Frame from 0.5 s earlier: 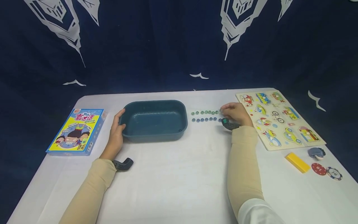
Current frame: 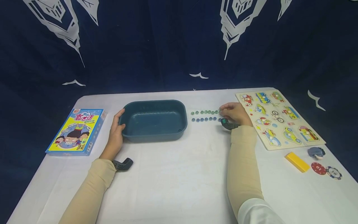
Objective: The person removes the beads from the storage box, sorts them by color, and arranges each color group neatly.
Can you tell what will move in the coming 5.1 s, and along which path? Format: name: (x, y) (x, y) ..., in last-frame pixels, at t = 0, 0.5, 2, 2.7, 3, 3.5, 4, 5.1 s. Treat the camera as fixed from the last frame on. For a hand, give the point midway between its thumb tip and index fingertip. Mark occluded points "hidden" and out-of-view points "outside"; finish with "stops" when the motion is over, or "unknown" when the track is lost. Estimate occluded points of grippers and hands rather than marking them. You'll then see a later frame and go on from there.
blue glass bead: hidden hidden hidden hidden (159, 122) (181, 108) (218, 105) (225, 119)
right hand: (224, 111) (205, 98) (163, 134) (161, 133) (163, 122) (184, 109) (221, 106) (229, 117)

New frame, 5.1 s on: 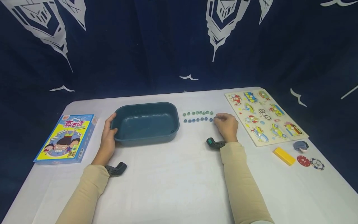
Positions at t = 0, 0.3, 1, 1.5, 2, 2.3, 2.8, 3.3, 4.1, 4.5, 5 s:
green glass bead: hidden hidden hidden hidden hidden hidden hidden (182, 104) (215, 103) (216, 110) (215, 112)
right hand: (220, 117) (216, 109) (171, 117) (168, 128) (172, 133) (172, 133) (167, 129) (186, 104) (219, 104) (221, 110) (220, 112)

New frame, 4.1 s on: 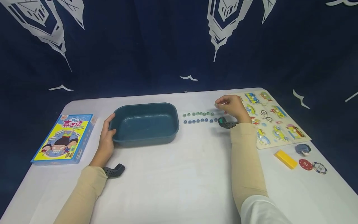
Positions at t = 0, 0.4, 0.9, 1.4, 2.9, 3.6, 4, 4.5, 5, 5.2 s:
green glass bead: (216, 105) (216, 111) (216, 113) stops
blue glass bead: hidden hidden hidden hidden hidden hidden (163, 123) (198, 109) (217, 113) (219, 116)
right hand: (220, 105) (221, 111) (220, 114) (214, 102) (157, 139) (154, 131) (167, 124) (202, 111) (222, 113) (224, 116)

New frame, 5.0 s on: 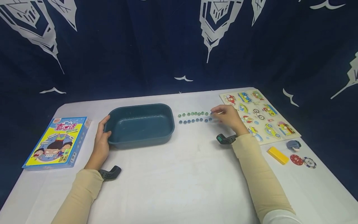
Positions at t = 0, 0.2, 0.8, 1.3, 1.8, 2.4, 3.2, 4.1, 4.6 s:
blue glass bead: hidden hidden hidden hidden hidden hidden hidden (135, 135) (159, 117)
right hand: (217, 113) (218, 115) (218, 119) (211, 114) (180, 119) (144, 132) (140, 139) (140, 136) (163, 117)

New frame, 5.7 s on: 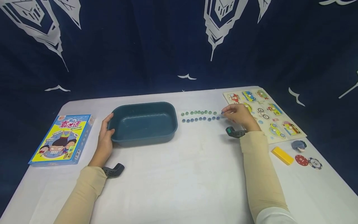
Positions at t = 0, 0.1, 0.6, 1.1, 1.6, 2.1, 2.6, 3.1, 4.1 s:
right hand: (227, 114) (227, 115) (226, 118) (213, 109) (164, 122) (141, 136) (135, 138) (134, 138) (157, 117)

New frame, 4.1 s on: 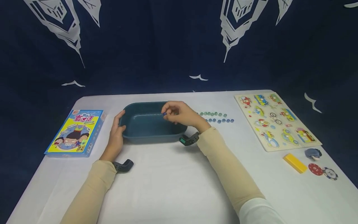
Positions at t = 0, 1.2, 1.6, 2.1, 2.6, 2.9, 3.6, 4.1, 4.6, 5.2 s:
blue glass bead: (164, 114) (244, 112) (240, 117) (238, 120) stops
right hand: (168, 116) (247, 111) (244, 117) (243, 120) (243, 120) (242, 113) (184, 112) (173, 128) (180, 133) (180, 134)

